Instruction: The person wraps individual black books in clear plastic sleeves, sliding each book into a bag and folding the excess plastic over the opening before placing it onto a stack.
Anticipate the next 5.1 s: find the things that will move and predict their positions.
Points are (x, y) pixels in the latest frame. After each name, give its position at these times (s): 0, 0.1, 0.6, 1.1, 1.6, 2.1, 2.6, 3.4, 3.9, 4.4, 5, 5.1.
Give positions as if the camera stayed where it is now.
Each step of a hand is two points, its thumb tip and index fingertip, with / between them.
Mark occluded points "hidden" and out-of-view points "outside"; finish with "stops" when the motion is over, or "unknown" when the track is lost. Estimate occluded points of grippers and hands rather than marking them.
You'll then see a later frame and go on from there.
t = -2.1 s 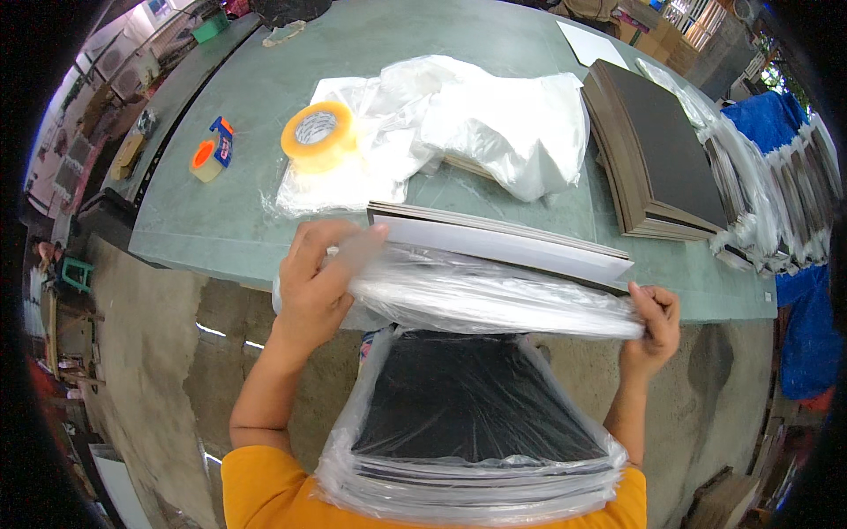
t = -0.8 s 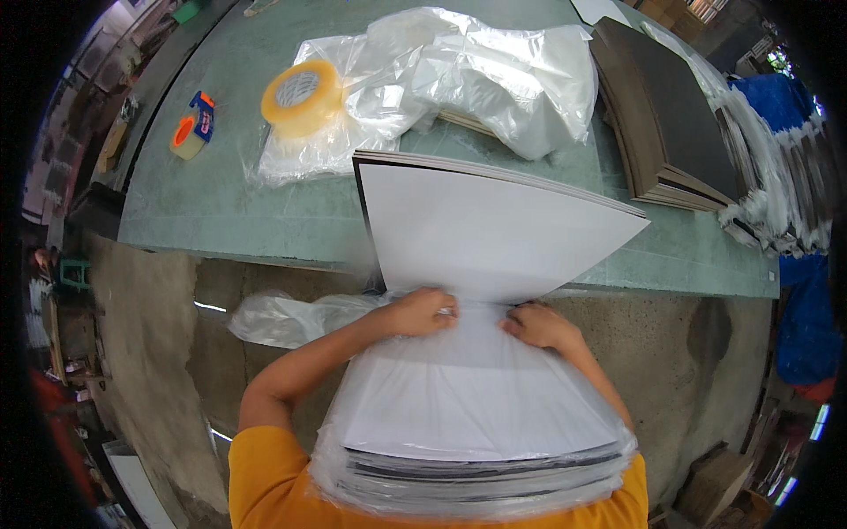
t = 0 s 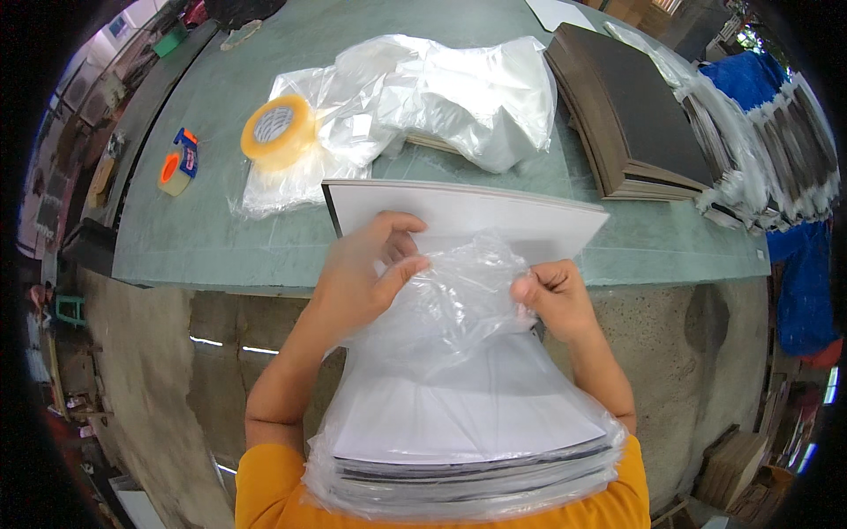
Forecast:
black and white board: (470, 218) (470, 218) (470, 218) (470, 218) (470, 218) (470, 218) (462, 258) (465, 365) (480, 352) (459, 396) (455, 387) (455, 387)
clear plastic sleeve: (450, 302) (457, 292) (394, 266) (514, 268) (486, 327) (395, 268) (464, 274) (465, 365) (480, 352) (459, 396) (455, 387) (455, 387)
left hand: (433, 268)/(415, 240) (440, 279)/(418, 263) (303, 240)/(294, 230) (461, 282)/(459, 286) (403, 392)/(404, 382) (274, 217)/(270, 177) (313, 270)/(333, 228) (362, 324)/(367, 326) (382, 323)/(382, 320) (403, 415)/(438, 395) (390, 122)/(372, 118) (455, 127)/(448, 109)
right hand: (507, 302)/(507, 300) (515, 300)/(515, 305) (529, 327)/(526, 329) (483, 364)/(470, 344) (544, 369)/(553, 350) (600, 285)/(600, 251) (623, 289)/(627, 270) (520, 319)/(519, 320) (513, 308)/(515, 310) (514, 408)/(479, 401) (454, 343)/(443, 333) (456, 342)/(444, 333)

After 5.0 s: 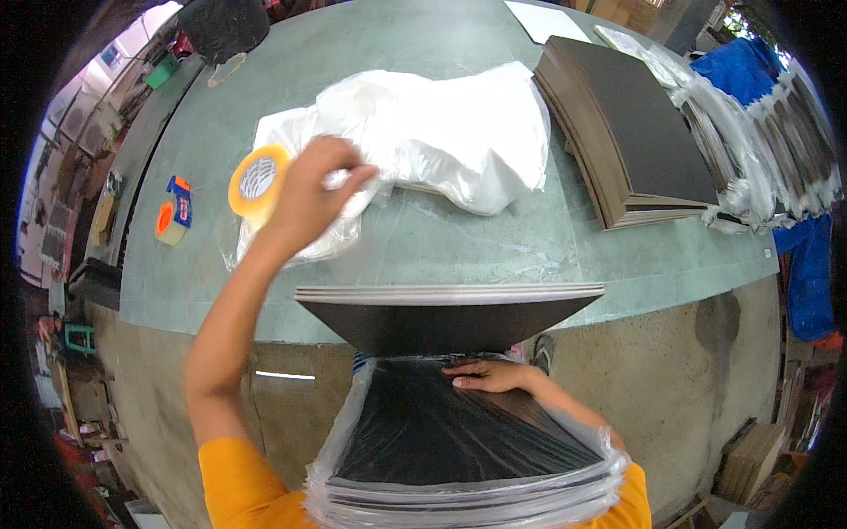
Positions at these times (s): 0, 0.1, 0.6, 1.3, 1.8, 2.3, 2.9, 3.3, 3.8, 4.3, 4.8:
clear plastic sleeve: hidden hidden (450, 100) (228, 277) (419, 358) (411, 355) (394, 345) (417, 361) (401, 341) (396, 348) (471, 346)
left hand: (369, 182)/(350, 179) (440, 178)/(431, 160) (437, 77)/(439, 82) (264, 351)/(271, 331) (373, 327)/(382, 308) (423, 366)/(423, 330) (481, 361)/(478, 308) (412, 355)/(420, 337) (439, 349)/(441, 301) (465, 359)/(466, 298) (252, 347)/(260, 347)
right hand: (458, 386)/(447, 373) (459, 385)/(448, 373) (460, 382)/(448, 370) (458, 386)/(447, 372) (523, 360)/(456, 356) (475, 358)/(473, 357) (455, 337)/(470, 346) (551, 324)/(533, 336) (467, 374)/(470, 348) (463, 342)/(479, 342) (643, 306)/(635, 306)

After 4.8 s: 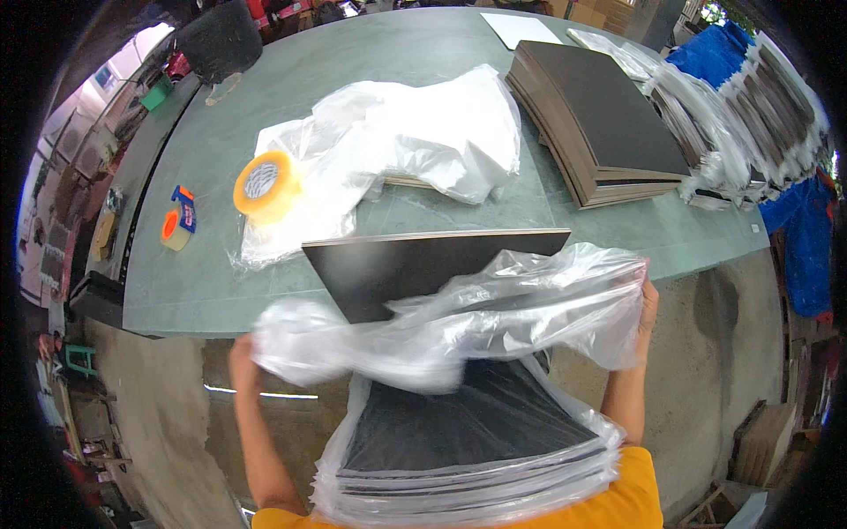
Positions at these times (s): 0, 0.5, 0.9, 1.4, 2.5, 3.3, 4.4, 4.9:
black and white board: (410, 267) (410, 267) (410, 267) (410, 267) (410, 267) (457, 376) (463, 427) (463, 427)
clear plastic sleeve: (463, 317) (426, 386) (383, 292) (463, 350) (391, 292) (456, 377) (463, 427) (463, 427)
clear plastic sleeve: hidden hidden (308, 351) (306, 333) (316, 340) hidden (328, 391) (334, 365)
left hand: (258, 336)/(266, 337) (467, 352)/(459, 349) (305, 288)/(297, 273) (454, 334)/(457, 333) (280, 266)/(267, 225) (365, 359)/(373, 357) (351, 363)/(352, 347) (445, 339)/(440, 328)
right hand: (623, 269)/(615, 270) (468, 302)/(464, 329) (510, 311)/(512, 334) (495, 368)/(477, 371) (564, 300)/(547, 260) (521, 348)/(522, 347) (556, 356)/(541, 362) (456, 376)/(462, 358)

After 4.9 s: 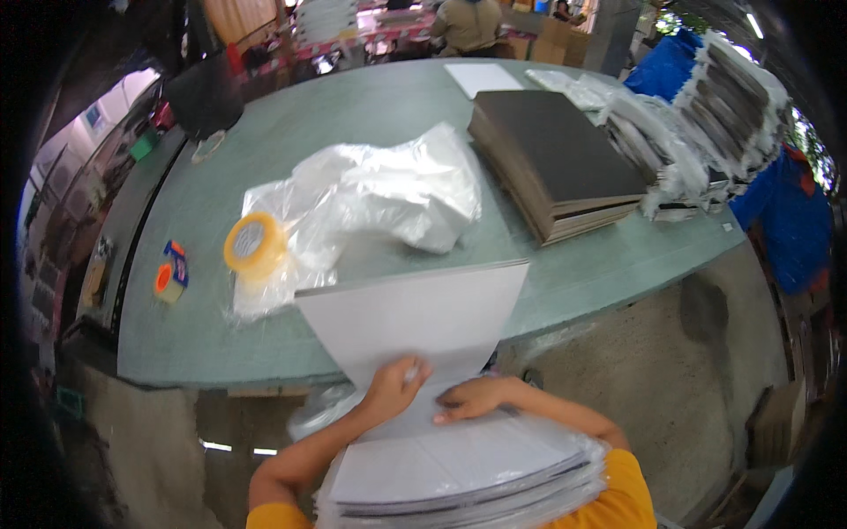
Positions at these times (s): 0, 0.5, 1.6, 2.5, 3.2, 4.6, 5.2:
clear plastic sleeve: (324, 410) (413, 355) (446, 380) (422, 376) (352, 357) (440, 379) (416, 348)
clear plastic sleeve: hidden hidden hidden (290, 386) hidden (315, 387) (316, 395)
left hand: (427, 380)/(422, 370) (379, 339)/(352, 288) (441, 372)/(446, 347) (387, 357)/(383, 359) (303, 348)/(291, 336) (370, 433)/(354, 424) (287, 366)/(300, 323)
right hand: (441, 414)/(447, 398) (452, 405)/(442, 373) (483, 342)/(477, 350) (466, 319)/(466, 333) (454, 387)/(454, 386) (514, 359)/(516, 345) (554, 337)/(541, 303)

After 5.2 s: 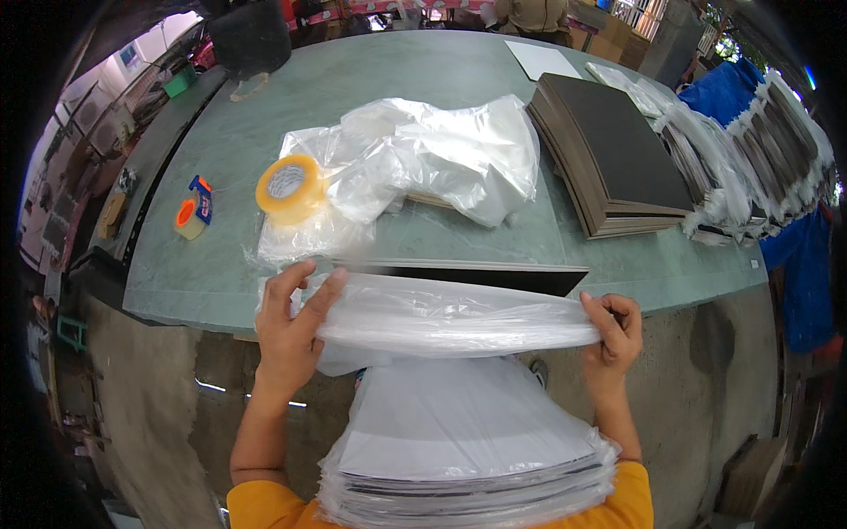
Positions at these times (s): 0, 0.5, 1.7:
black and white board: (453, 307) (453, 352) (469, 431)
clear plastic sleeve: (453, 320) (454, 355) (469, 431)
clear plastic sleeve: (341, 357) (313, 383) (399, 351)
left hand: (313, 321)/(337, 277) (319, 350)/(326, 335) (475, 355)/(481, 318)
right hand: (590, 332)/(587, 296) (566, 350)/(561, 335) (447, 375)/(445, 372)

